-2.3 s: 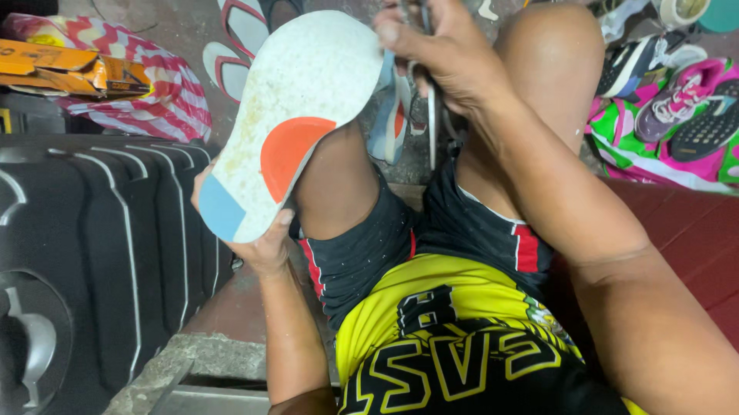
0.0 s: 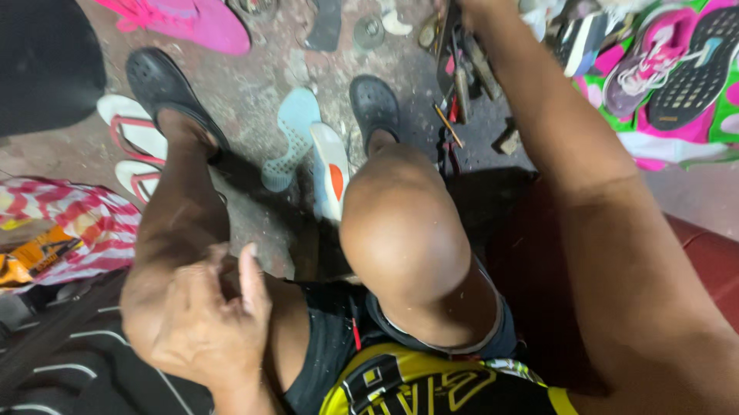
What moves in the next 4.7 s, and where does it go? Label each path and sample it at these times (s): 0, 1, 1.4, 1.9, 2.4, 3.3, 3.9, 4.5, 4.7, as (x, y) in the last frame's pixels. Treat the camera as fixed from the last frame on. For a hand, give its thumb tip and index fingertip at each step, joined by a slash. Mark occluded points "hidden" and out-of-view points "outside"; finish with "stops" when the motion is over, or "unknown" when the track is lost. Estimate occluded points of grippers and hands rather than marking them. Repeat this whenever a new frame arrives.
light blue sneaker with white, orange and blue sole: (330, 171) (336, 158) (322, 151) (299, 105) (293, 87) stops
small gray rag: hidden hidden hidden (428, 164) (416, 131) (401, 133) (407, 112) (404, 111) (400, 115)
left hand: (243, 248)/(218, 270) (347, 160)/(306, 139) (340, 160)/(319, 147) (310, 115)/(296, 104) (314, 118)/(271, 88) (288, 107)/(281, 98) (403, 108)/(406, 107) (405, 112)/(402, 109) (396, 113)/(392, 109)
right hand: outside (448, 129)/(469, 112) (416, 160)/(425, 148) (421, 161)/(428, 158) (411, 131)/(413, 133) (403, 130)/(402, 130) (405, 108)/(407, 109) (406, 99)/(400, 105) (396, 104)/(393, 110)

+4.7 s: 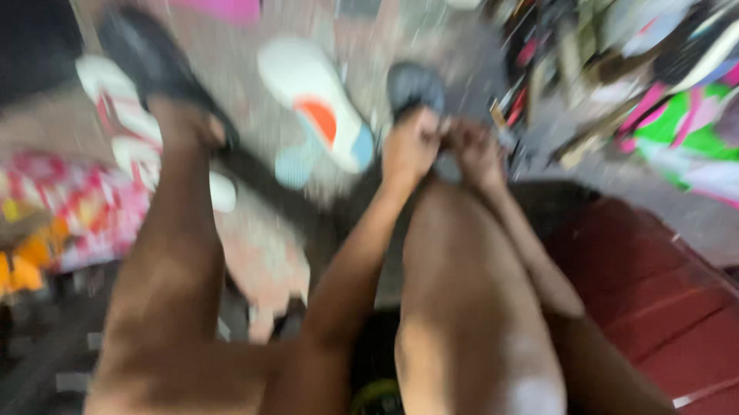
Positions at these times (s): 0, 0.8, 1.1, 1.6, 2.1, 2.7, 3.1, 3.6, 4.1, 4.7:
light blue sneaker with white, orange and blue sole: (318, 104) (318, 104) (318, 104) (318, 104) (318, 104) (318, 104) (318, 104) (318, 104) (318, 104) (229, 122)
small gray rag: (445, 127) (455, 114) (458, 109) (469, 49) (441, 62) (437, 65) (474, 43) (480, 100) (482, 121) (615, 165)
small clear bottle: hidden (425, 1) (424, 7) (429, 41) (419, 90) (421, 90) (436, 55) (435, 39) (434, 23) (434, 23)
left hand: (441, 121)/(435, 118) (410, 54)/outside (429, 47)/outside (435, 63)/(422, 6) (420, 114)/(413, 70) (422, 125)/(402, 97) (439, 83)/(430, 25) (451, 54)/outside (317, 91)/(286, 105) (257, 141)/(245, 92)
right hand: (442, 115)/(437, 118) (463, 98)/(464, 102) (470, 97)/(466, 95) (476, 50)/(483, 36) (446, 67)/(449, 54) (441, 59)/(437, 58) (483, 45)/(477, 36) (486, 94)/(481, 94) (486, 114)/(480, 115) (639, 160)/(635, 148)

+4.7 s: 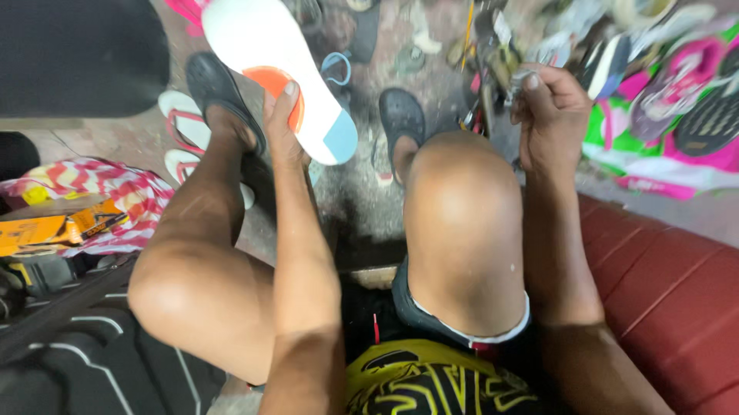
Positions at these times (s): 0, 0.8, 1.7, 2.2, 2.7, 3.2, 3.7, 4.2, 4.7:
light blue sneaker with white, orange and blue sole: (277, 71) (306, 150) (321, 163) (347, 191) (375, 206) (366, 207) (353, 234) (352, 226) (352, 227)
small gray rag: (518, 88) (318, 264) (351, 241) (349, 151) (284, 214) (364, 271) (370, 212) (337, 230) (293, 313)
left hand: (293, 84)/(288, 62) (281, 142)/(280, 102) (259, 141)/(267, 93) (327, 206)/(335, 137) (324, 147)/(363, 121) (325, 174)/(341, 114) (358, 246)/(325, 144) (383, 239)/(339, 149) (370, 242)/(350, 175)
right hand: (530, 79)/(526, 74) (325, 259)/(321, 258) (353, 256)/(355, 256) (380, 167)/(376, 168) (316, 227)/(314, 229) (363, 264)/(372, 271) (383, 196)/(389, 198) (334, 222)/(331, 223) (319, 289)/(303, 293)

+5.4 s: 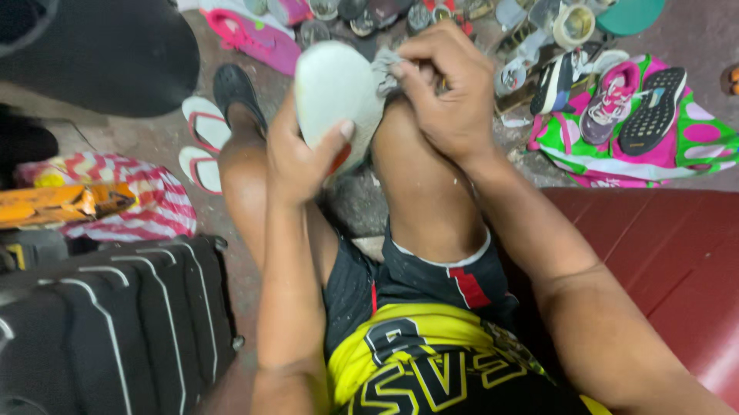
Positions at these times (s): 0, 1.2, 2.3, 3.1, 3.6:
light blue sneaker with white, orange and blue sole: (337, 110) (315, 125) (280, 119) (336, 121) (354, 115)
dark metal scissors: hidden hidden (471, 152) (471, 152) (508, 87)
small gray rag: (387, 69) (436, 143) hidden hidden hidden
left hand: (347, 125)/(327, 78) (399, 142)/(410, 102) (241, 86)/(244, 79) (304, 68)/(318, 59) (339, 55)/(358, 43)
right hand: (399, 75)/(406, 67) (433, 126)/(431, 121) (465, 156)/(480, 146) (468, 170)/(481, 158) (502, 84)/(504, 92)

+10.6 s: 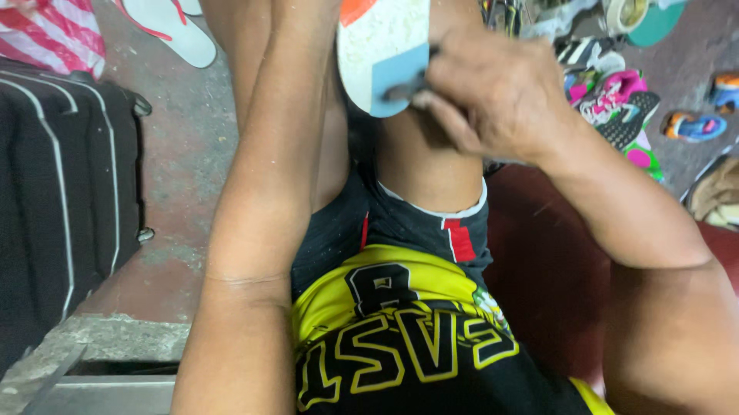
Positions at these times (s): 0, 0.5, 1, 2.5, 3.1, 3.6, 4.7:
dark metal scissors: (418, 86) (465, 41) (522, 20) outside outside outside outside
right hand: (432, 92)/(448, 83) (466, 55)/(510, 60) (515, 37)/(529, 24) outside (517, 8)/outside outside (497, 11)/outside

